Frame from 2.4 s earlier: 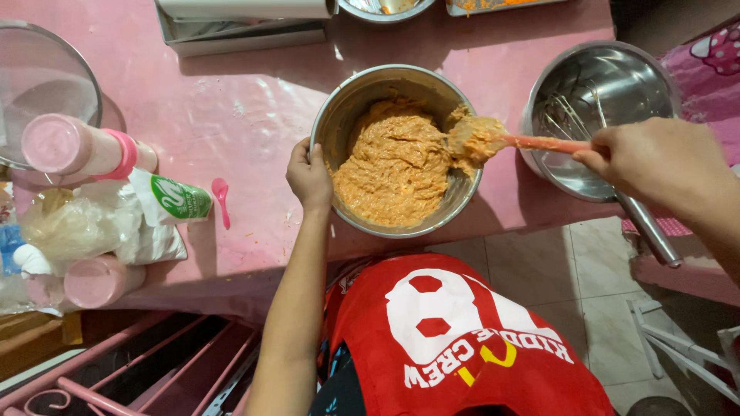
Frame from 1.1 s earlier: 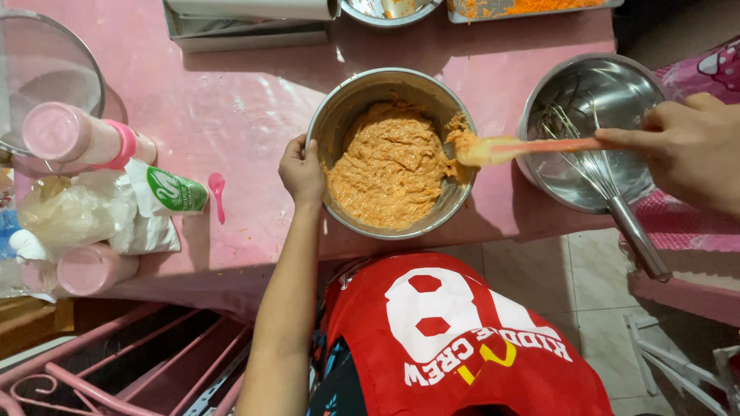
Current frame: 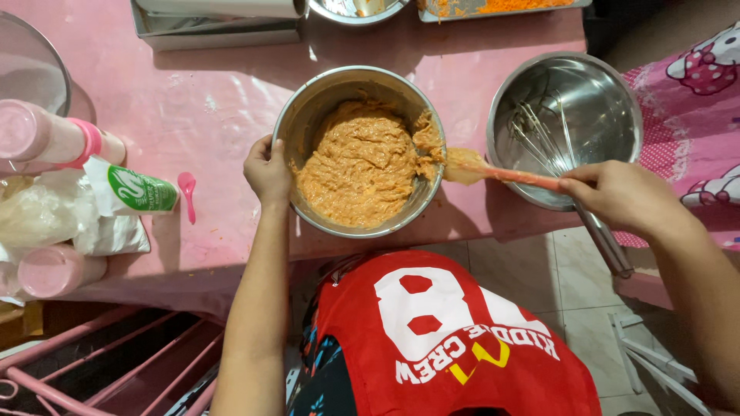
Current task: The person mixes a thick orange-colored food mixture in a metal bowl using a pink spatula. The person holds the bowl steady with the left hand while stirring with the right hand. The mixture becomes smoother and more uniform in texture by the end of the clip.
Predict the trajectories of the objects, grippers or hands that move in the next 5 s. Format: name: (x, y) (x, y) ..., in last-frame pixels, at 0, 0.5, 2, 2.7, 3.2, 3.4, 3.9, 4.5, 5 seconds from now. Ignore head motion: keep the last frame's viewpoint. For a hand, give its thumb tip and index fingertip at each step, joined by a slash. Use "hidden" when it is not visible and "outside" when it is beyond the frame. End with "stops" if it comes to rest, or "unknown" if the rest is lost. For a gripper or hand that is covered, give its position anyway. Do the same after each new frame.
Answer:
pink spatula: (523, 177) (533, 156) (309, 189) (423, 105) (408, 199) (407, 149) (390, 217) (361, 152) (449, 157)
right hand: (562, 182)/(560, 188) (584, 167)/(589, 167) (328, 175)/(332, 176) (458, 98)/(459, 108) (436, 216)/(459, 229) (443, 152)/(448, 164) (396, 217)/(416, 241) (385, 163)/(362, 167) (482, 194)/(478, 182)

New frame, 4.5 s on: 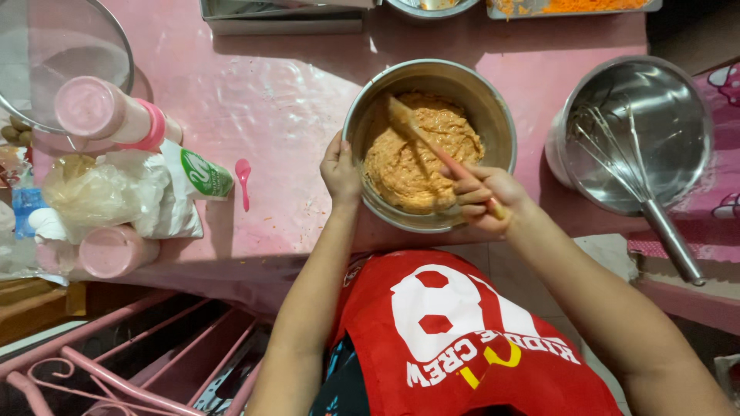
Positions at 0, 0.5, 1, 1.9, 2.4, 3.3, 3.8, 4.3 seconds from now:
pink spatula: (442, 155) (545, 165) (520, 162) (493, 154) (529, 160) (522, 198) (535, 174) (485, 139)
right hand: (464, 167)/(443, 170) (583, 204)/(573, 192) (543, 169)/(552, 177) (527, 156)/(508, 173) (573, 198)/(554, 207) (576, 236)/(564, 205) (570, 205)/(572, 197) (517, 156)/(508, 140)

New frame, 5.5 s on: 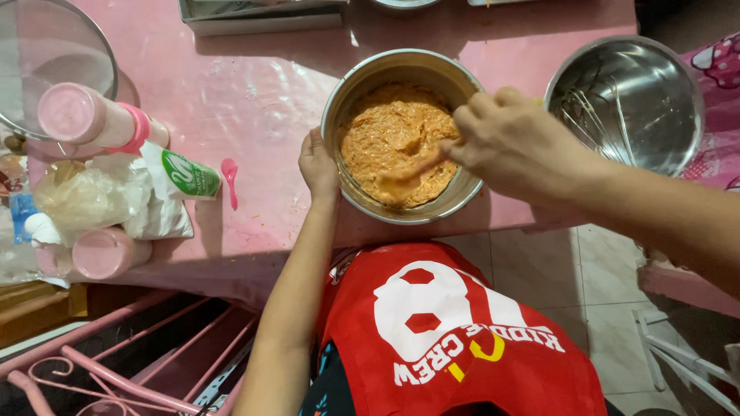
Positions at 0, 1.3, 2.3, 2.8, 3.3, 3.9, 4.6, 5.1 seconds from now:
pink spatula: (435, 159) (479, 177) (495, 157) (528, 135) (496, 131) (496, 171) (469, 159) (472, 151)
left hand: (313, 131)/(329, 129) (333, 142)/(328, 128) (331, 141)/(329, 128) (330, 141)/(327, 128) (332, 142)/(327, 128) (332, 141)/(324, 126) (329, 142)/(324, 128) (316, 144)/(321, 131)
right hand: (464, 153)/(448, 142) (496, 174)/(514, 188) (525, 168)/(498, 180) (583, 166)/(537, 173) (539, 161)/(536, 161) (550, 197)/(528, 181) (497, 185)/(510, 182) (527, 160)/(543, 153)

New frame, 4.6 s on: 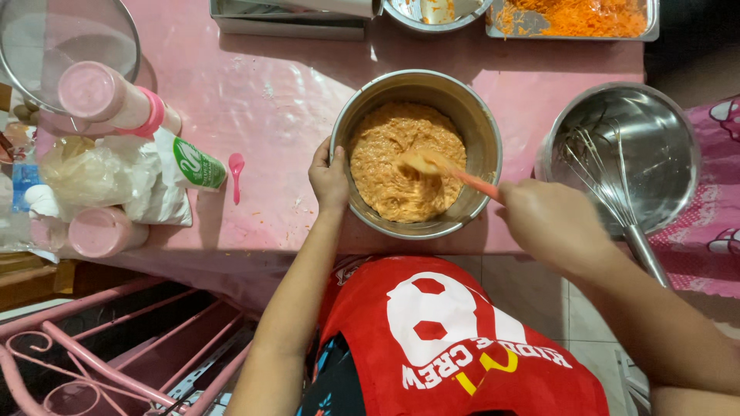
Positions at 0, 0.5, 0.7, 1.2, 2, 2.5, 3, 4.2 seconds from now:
pink spatula: (474, 183) (478, 175) (458, 182) (396, 191) (467, 102) (469, 197) (403, 197) (480, 134)
left hand: (339, 149)/(335, 136) (326, 150)/(332, 138) (291, 156)/(314, 161) (328, 142)/(334, 131) (337, 150)/(335, 132) (340, 148)/(337, 129) stops
right hand: (498, 211)/(511, 210) (530, 190)/(546, 185) (493, 189)/(499, 182) (423, 184)/(427, 191) (497, 98)/(505, 106) (518, 217)/(449, 194) (407, 195)/(404, 216) (527, 151)/(523, 155)

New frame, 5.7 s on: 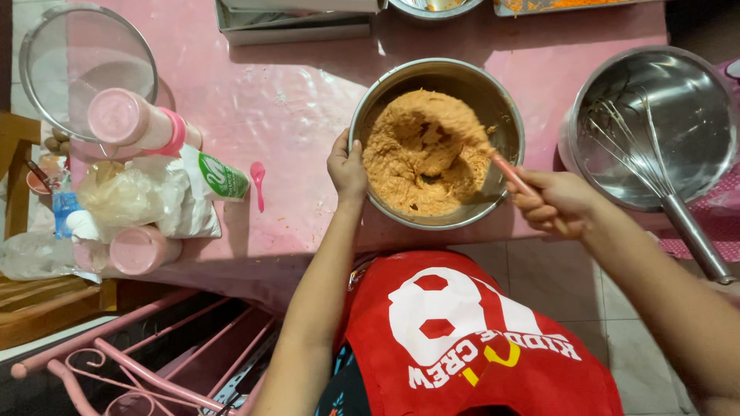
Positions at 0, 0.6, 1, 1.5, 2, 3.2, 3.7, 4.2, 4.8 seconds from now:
pink spatula: (497, 159) (509, 147) (463, 204) (480, 175) (509, 104) (516, 165) (519, 106) (467, 143) (429, 182)
left hand: (356, 141)/(350, 126) (355, 144)/(353, 129) (355, 144)/(348, 130) (354, 138)/(351, 125) (352, 140)/(354, 133) (355, 140)/(360, 143) (356, 141)/(362, 147) (355, 143)/(350, 132) (352, 143)/(348, 134)
right hand: (517, 167)/(513, 188) (555, 151)/(554, 172) (458, 211)/(482, 231) (503, 183)/(500, 201) (543, 115)/(547, 115) (541, 165)/(564, 164) (562, 106)/(563, 115) (478, 153)/(490, 158) (422, 180)/(434, 201)

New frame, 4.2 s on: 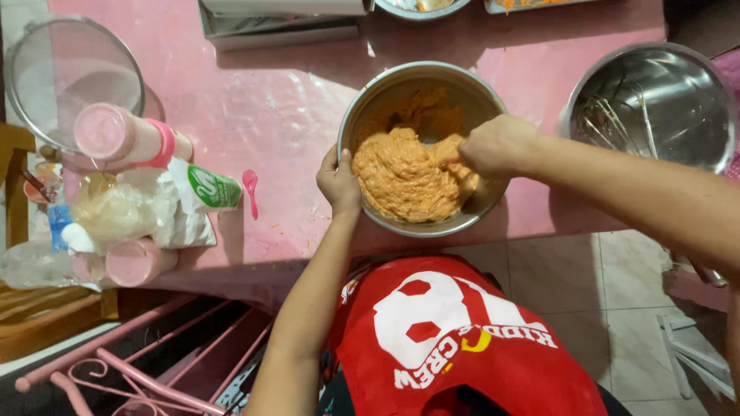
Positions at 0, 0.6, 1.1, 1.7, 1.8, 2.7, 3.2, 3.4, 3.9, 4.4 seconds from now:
pink spatula: (460, 150) (423, 190) (470, 142) (509, 126) (494, 125) (429, 166) (512, 164) (522, 166) (443, 176) (520, 167)
left hand: (348, 150)/(342, 140) (345, 151)/(340, 141) (346, 149)/(342, 139) (351, 150)/(332, 135) (350, 150)/(337, 134) (347, 144)/(340, 123) stops
right hand: (472, 160)/(485, 165) (416, 188)/(429, 209) (486, 145)/(476, 162) (560, 142)/(556, 160) (531, 131)/(532, 145) (444, 165)/(436, 181) (536, 177)/(566, 203) (564, 189)/(574, 181) (478, 191)/(471, 188) (577, 179)/(565, 172)

